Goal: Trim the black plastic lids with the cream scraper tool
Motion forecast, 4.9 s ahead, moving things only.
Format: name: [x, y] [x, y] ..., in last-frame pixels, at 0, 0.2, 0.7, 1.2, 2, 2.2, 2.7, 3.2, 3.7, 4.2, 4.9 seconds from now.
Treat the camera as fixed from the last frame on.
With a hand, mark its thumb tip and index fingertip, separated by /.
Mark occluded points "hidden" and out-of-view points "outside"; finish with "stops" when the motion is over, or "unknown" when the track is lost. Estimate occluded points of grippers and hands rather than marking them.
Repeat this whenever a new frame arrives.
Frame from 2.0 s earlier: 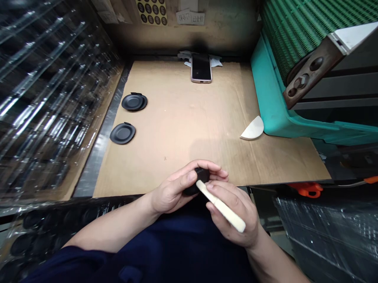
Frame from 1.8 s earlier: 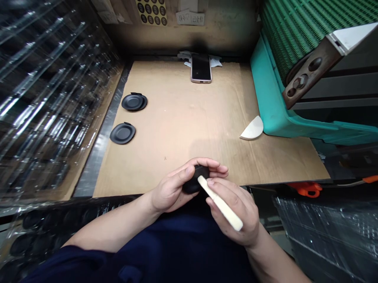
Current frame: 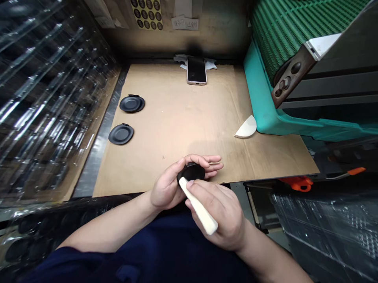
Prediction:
cream scraper tool: [198, 206] [198, 207] [218, 218] [210, 216] [231, 200] [232, 199] [232, 191] [240, 191] [240, 166] stops
black oval plastic lid: [191, 175] [192, 175] [188, 176] [190, 178] [190, 173] [191, 172] [191, 173] [190, 175] [192, 172] [154, 160] [124, 134]
left hand: [186, 156]/[209, 167] [186, 157]/[209, 168] [169, 147]/[211, 156] [178, 155]/[212, 160] [176, 147]/[209, 149] [176, 147]/[210, 150] [182, 150]/[211, 151] [184, 163]/[209, 152] [201, 185]/[193, 149] [164, 162]/[161, 141] [134, 136]/[122, 120]
right hand: [198, 207]/[189, 188] [197, 207]/[187, 188] [212, 213]/[205, 199] [205, 210]/[198, 195] [223, 195]/[226, 181] [221, 196]/[223, 181] [223, 187]/[226, 170] [228, 187]/[236, 172] [231, 166]/[234, 155] [232, 167]/[233, 157] [231, 170]/[233, 158]

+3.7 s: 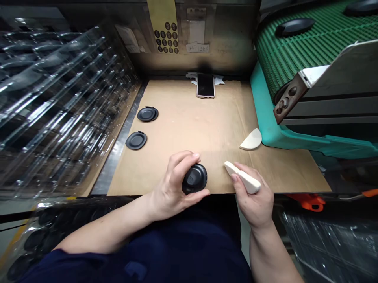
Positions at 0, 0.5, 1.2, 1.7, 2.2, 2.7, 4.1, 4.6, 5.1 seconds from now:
cream scraper tool: [242, 177] [244, 178] [243, 179] [244, 180] [247, 182] [252, 184] [206, 192] [199, 202] [200, 197]
black oval plastic lid: [195, 178] [163, 166] [138, 141] [134, 142] stops
black oval plastic lid: [294, 28] [294, 28] [294, 28] [294, 28] [261, 59] [235, 84] [196, 179] stops
left hand: [204, 193]/[197, 158] [170, 168]/[169, 148] [146, 142]/[137, 128] [187, 134]/[188, 101] unknown
right hand: [234, 177]/[236, 165] [235, 178]/[236, 167] [233, 180]/[236, 169] [239, 180]/[237, 169] [242, 183]/[241, 171] [246, 183]/[247, 170] [207, 195]/[196, 179] [201, 196]/[187, 181] [201, 198]/[188, 181]

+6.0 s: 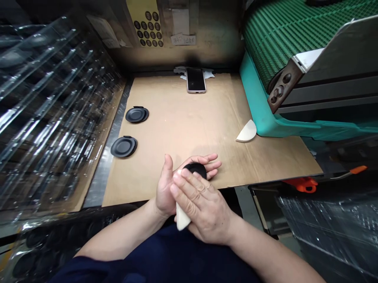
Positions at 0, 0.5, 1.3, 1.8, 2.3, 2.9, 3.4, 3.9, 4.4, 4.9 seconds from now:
cream scraper tool: [182, 211] [203, 200] [204, 238] [208, 212] [208, 214] [209, 202] [219, 189] [221, 198] [210, 198] [205, 202]
left hand: [168, 153]/[205, 163] [187, 159]/[207, 155] [177, 152]/[209, 155] [187, 164]/[212, 156] [188, 161]/[213, 155] [193, 163]/[216, 158] [191, 160]/[215, 156] [189, 160]/[215, 156] [192, 161]/[217, 166] [180, 154]/[214, 168]
right hand: [188, 213]/[174, 190] [207, 201]/[190, 184] [205, 230]/[188, 212] [203, 210]/[195, 196] [203, 212]/[192, 197] [213, 199]/[198, 184] [217, 189]/[208, 174] [219, 195]/[209, 179] [208, 196]/[195, 183] [202, 197]/[191, 183]

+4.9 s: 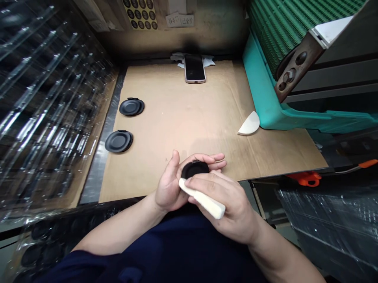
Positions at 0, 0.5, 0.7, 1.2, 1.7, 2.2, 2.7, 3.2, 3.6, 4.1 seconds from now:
cream scraper tool: [203, 199] [220, 190] [221, 195] [208, 215] [218, 210] [225, 194] [230, 195] [218, 193] [230, 195] [231, 207]
left hand: [176, 148]/[212, 163] [188, 155]/[214, 157] [189, 154]/[214, 156] [182, 151]/[210, 155] [187, 155]/[211, 157] [191, 156]/[216, 155] [187, 151]/[219, 155] [192, 158]/[218, 156] [185, 151]/[217, 153] [184, 154]/[214, 152]
right hand: [200, 194]/[187, 180] [215, 191]/[206, 176] [214, 193]/[208, 178] [204, 215]/[195, 198] [214, 208]/[201, 191] [222, 194]/[215, 177] [224, 190]/[218, 173] [217, 187]/[203, 172] [219, 195]/[214, 177] [220, 204]/[212, 189]

